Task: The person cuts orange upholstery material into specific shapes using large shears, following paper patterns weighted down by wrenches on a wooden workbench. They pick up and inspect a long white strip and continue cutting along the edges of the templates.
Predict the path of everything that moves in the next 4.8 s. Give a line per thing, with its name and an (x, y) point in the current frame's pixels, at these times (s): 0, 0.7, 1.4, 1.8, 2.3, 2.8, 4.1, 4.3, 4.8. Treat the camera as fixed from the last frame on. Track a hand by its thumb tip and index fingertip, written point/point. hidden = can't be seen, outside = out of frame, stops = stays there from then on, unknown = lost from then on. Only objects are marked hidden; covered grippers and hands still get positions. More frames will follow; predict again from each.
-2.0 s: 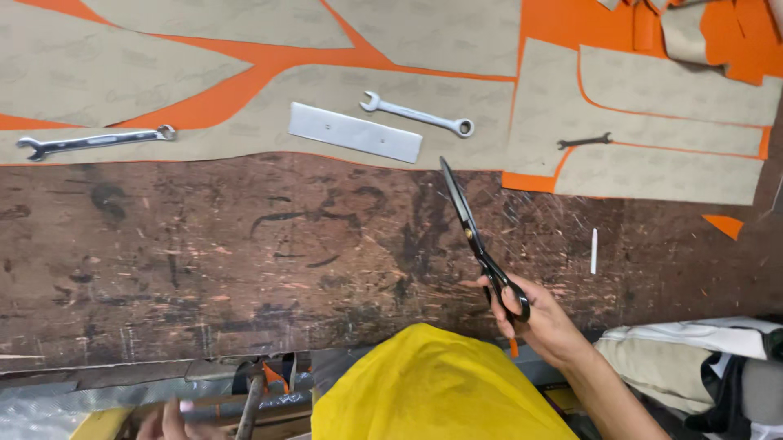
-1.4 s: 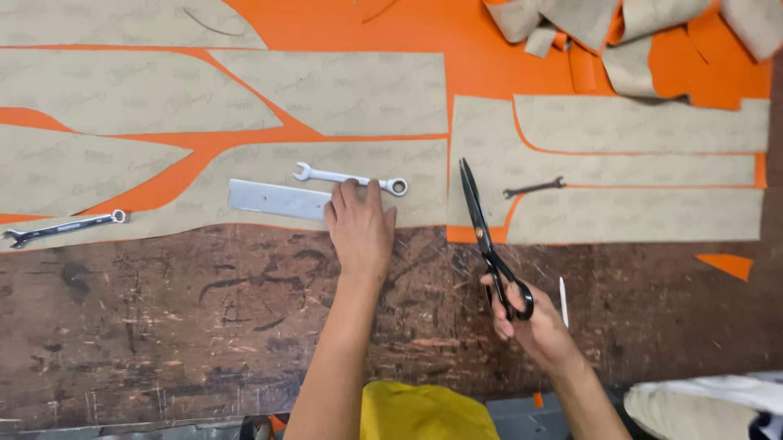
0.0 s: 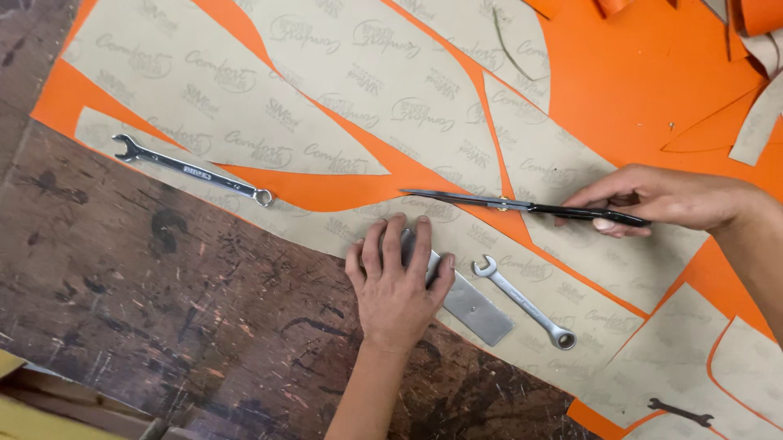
large black shears: (520, 205) (478, 181) (532, 190) (533, 194) (526, 212) (525, 227) (526, 180) (455, 177) (455, 177)
long chrome combination wrench: (193, 171) (193, 171) (193, 171) (193, 171) (193, 171) (193, 171) (193, 171) (193, 171) (234, 188)
left hand: (448, 255)/(422, 222) (445, 253)/(423, 219) (384, 246)/(352, 223) (380, 246)/(349, 222) (381, 248)/(350, 222) (359, 250)/(350, 223) (377, 254)/(357, 237) (373, 257)/(353, 241) (363, 275)/(351, 241)
right hand: (593, 223)/(563, 216) (559, 191)/(535, 177) (621, 211)/(580, 186) (624, 210)/(585, 188) (630, 230)/(586, 211) (616, 249)/(582, 224) (573, 230)/(569, 196) (408, 227)/(400, 202) (305, 224)/(310, 211)

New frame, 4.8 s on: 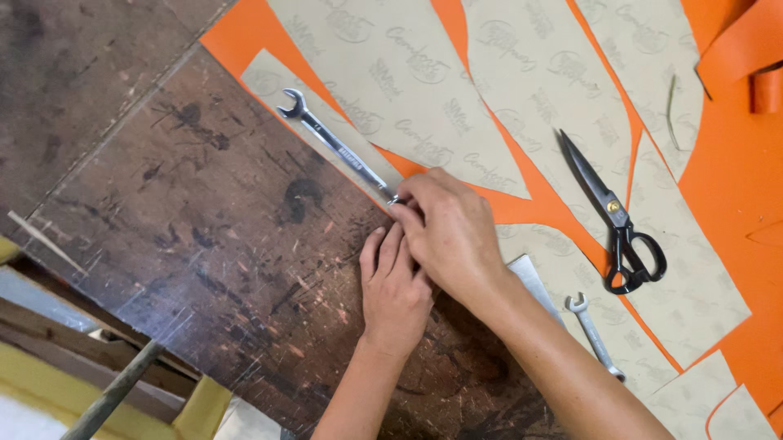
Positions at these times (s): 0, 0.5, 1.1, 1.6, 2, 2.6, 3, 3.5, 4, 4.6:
large black shears: (615, 214) (615, 214) (627, 233) (631, 275) (601, 254) (567, 275) (556, 279) (541, 292) (529, 289) (516, 290)
long chrome combination wrench: (344, 152) (362, 164) stops
left hand: (433, 271)/(433, 234) (450, 255)/(428, 218) (466, 267)/(417, 204) (458, 256)/(412, 191) (460, 261)/(414, 195) (459, 263)/(417, 197) (460, 266)/(416, 200) (459, 267)/(415, 200) (462, 271)/(420, 203) (466, 271)/(418, 201)
right hand: (398, 208)/(406, 194) (644, 278)/(666, 239) (639, 301)/(661, 276) (731, 326)/(698, 311) (707, 295)/(667, 272) (670, 343)/(631, 299) (662, 352)/(623, 308) (631, 365)/(603, 322) (606, 370)/(586, 328) (590, 363)/(568, 325)

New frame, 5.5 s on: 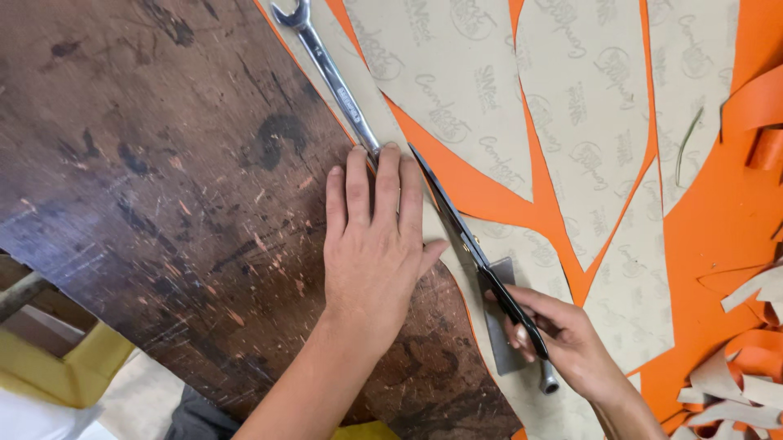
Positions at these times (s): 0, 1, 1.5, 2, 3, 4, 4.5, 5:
large black shears: (476, 253) (465, 249) (459, 244) (453, 236) (438, 205) (426, 186) (423, 172) (419, 160)
left hand: (442, 251)/(408, 160) (348, 142)/(278, 28) (343, 145)/(274, 22) (348, 157)/(268, 16) (349, 163)/(273, 28) (350, 172)/(284, 43) (356, 170)/(290, 44) (359, 172)/(294, 43)
right hand: (519, 335)/(495, 297) (503, 321)/(485, 289) (498, 307)/(479, 276) (494, 306)/(471, 266) (486, 285)/(469, 248) (464, 254)/(454, 225) (459, 243)/(450, 213) (447, 231)/(438, 205)

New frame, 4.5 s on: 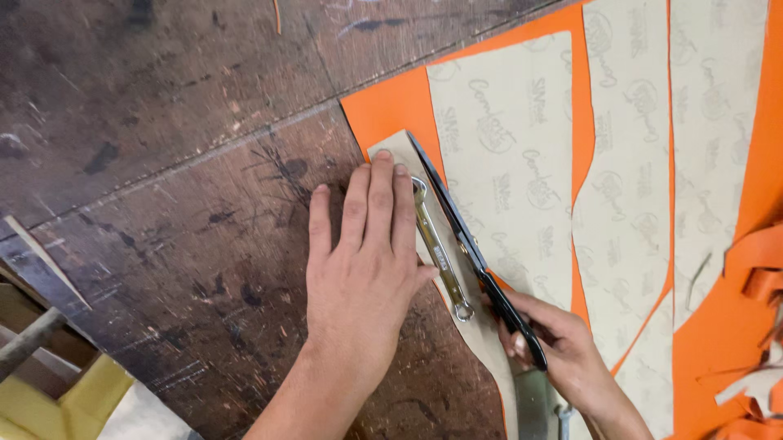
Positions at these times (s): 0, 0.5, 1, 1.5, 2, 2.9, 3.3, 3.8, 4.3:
large black shears: (475, 257) (475, 250) (464, 222) (570, 312) (469, 383) (168, 222) (173, 194) (182, 180) (156, 262)
small square orange scrap: hidden hidden (413, 111) (413, 111) (413, 111) (413, 111) (413, 111) (347, 3) (253, 64)
left hand: (436, 277)/(397, 174) (440, 281)/(402, 175) (441, 281)/(407, 178) (445, 270)/(401, 175) (286, 213)/(272, 154) (192, 66)/(286, 38) (184, 50)/(283, 28) (174, 41)/(274, 22) (127, 71)/(179, 42)
right hand: (508, 333)/(496, 296) (501, 325)/(488, 291) (492, 304)/(479, 269) (584, 399)/(551, 356) outside/(438, 414) (57, 334)/(80, 271) (49, 279)/(88, 233) (55, 265)/(99, 219) (38, 359)/(89, 314)

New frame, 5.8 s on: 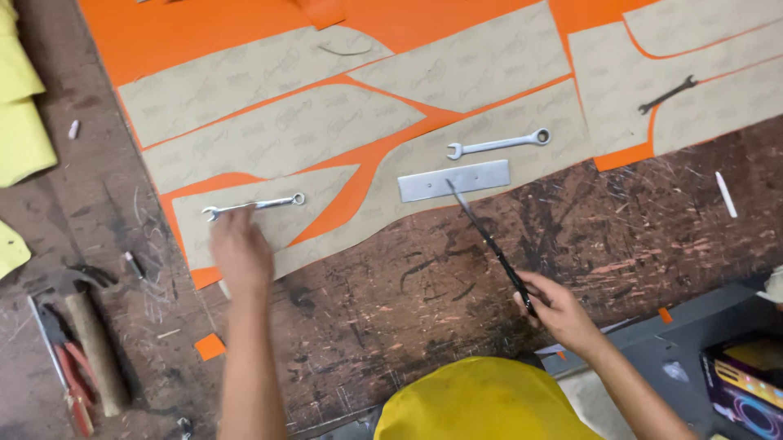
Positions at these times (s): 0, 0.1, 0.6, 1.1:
large black shears: (493, 247) (495, 245) (488, 282) (510, 269)
long curved beige paper template: (377, 204) (377, 204) (373, 193) (355, 208)
long orange upholstery strip: hidden hidden (254, 269) (247, 295)
left hand: (249, 226)/(252, 203) (310, 248)/(301, 230) (326, 264)/(328, 239) (421, 234)/(425, 212)
right hand: (521, 296)/(510, 275) (523, 298)/(516, 275) (517, 332)/(509, 310) (544, 312)/(544, 285)

